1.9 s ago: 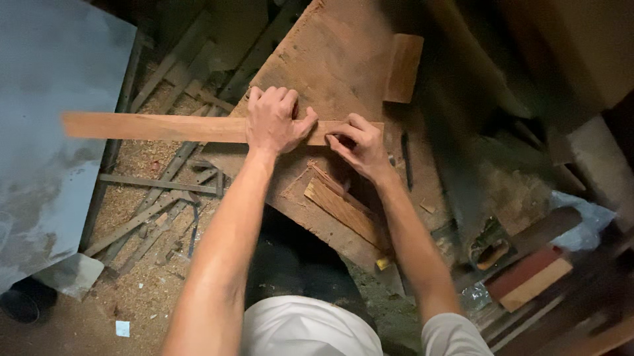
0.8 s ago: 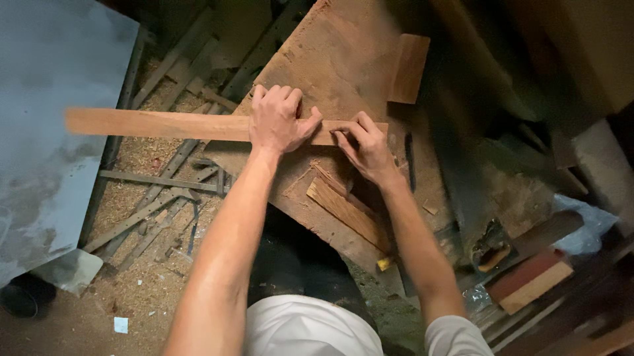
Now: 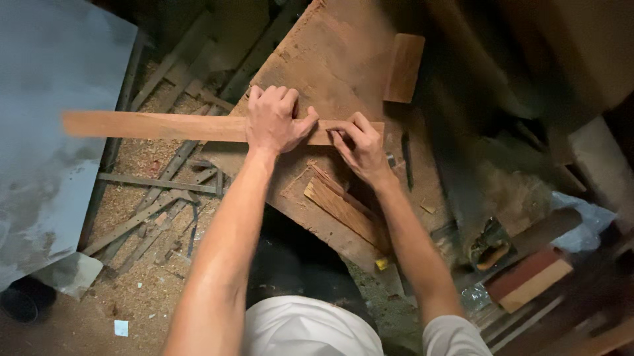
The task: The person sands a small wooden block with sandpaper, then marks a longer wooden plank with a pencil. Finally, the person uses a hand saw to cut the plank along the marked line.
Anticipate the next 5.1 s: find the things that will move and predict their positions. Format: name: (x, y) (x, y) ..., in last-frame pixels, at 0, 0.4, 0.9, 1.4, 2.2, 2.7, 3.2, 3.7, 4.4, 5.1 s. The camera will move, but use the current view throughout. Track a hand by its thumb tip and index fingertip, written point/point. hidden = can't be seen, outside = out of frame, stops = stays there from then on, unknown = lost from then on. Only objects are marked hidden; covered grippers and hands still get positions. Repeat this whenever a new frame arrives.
long wooden plank: (224, 129) (223, 128) (221, 126) (221, 127) (221, 126) (220, 127) (218, 126) (220, 127) (206, 127) (227, 130)
metal nail: (335, 131) (334, 131) (332, 138) (329, 141) (328, 136) (328, 138) (329, 134) (331, 130) (334, 90) (303, 72)
right hand: (333, 133)/(332, 124) (332, 134)/(334, 126) (329, 144)/(334, 135) (331, 146)/(335, 137) (330, 143)/(331, 134) (330, 146)/(331, 135) (328, 137)/(330, 131) (326, 135)/(327, 127) (337, 91)/(341, 82) (426, 185)/(428, 182)

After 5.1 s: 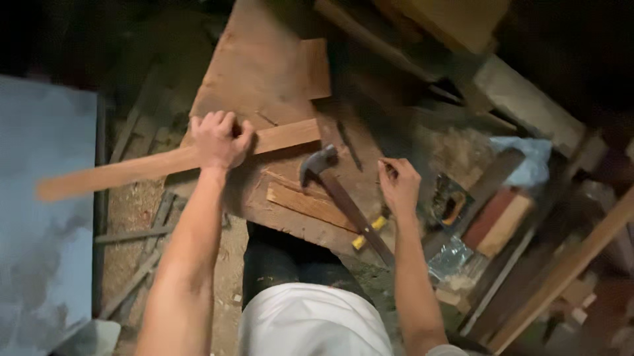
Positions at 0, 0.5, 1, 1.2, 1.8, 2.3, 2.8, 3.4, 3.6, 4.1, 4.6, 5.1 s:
long wooden plank: (181, 159) (191, 172) (196, 155) (189, 152) (184, 154) (180, 170) (183, 174) (181, 168) (178, 169) (180, 168) (183, 168) (184, 173)
hand saw: (408, 158) (405, 168) (415, 177) (427, 185) (347, 142) (245, 104) (255, 44) (207, 80) (233, 60) (239, 63) (273, 83) (195, 85)
claw hammer: (344, 203) (344, 203) (344, 203) (344, 203) (344, 203) (344, 203) (344, 203) (344, 203) (344, 203) (344, 203) (378, 207) (374, 200)
left hand: (246, 123)/(234, 128) (258, 138)/(244, 136) (266, 149)/(255, 130) (263, 148)/(251, 129) (253, 146)/(236, 124) (234, 132)/(208, 118) (241, 140)/(216, 127) (202, 105)/(183, 107) (201, 105)/(181, 105) (201, 109)/(180, 103) (204, 111)/(185, 106) (207, 111)/(189, 113)
right hand: (380, 163)/(382, 160) (437, 204)/(465, 198) (436, 210)/(439, 208) (446, 221)/(457, 223) (395, 231)/(398, 225) (301, 176)/(314, 187) (296, 124)/(317, 137) (277, 149)/(291, 154) (283, 150)/(303, 148) (279, 157)/(302, 150) (325, 168)/(334, 160) (268, 155)/(280, 159)

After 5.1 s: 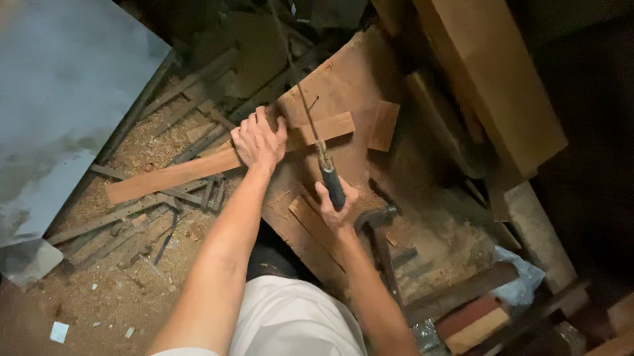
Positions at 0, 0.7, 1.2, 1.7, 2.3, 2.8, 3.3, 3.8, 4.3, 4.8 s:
hand saw: (307, 111) (298, 113) (310, 140) (324, 186) (301, 132) (303, 122) (305, 125) (305, 122) (314, 147) (333, 186)
left hand: (279, 117)/(262, 110) (276, 122)/(261, 108) (276, 124)/(261, 109) (277, 121)/(263, 106) (273, 115)/(262, 104) (292, 141)/(278, 120) (294, 147)/(283, 118) stops
right hand: (321, 182)/(327, 189) (319, 195)/(323, 203) (327, 227)/(334, 238) (340, 266)/(342, 272) (322, 216)/(329, 223) (326, 201)/(332, 209) (325, 199)/(333, 207) (323, 196)/(329, 204) (331, 219)/(337, 226) (355, 261)/(361, 269)

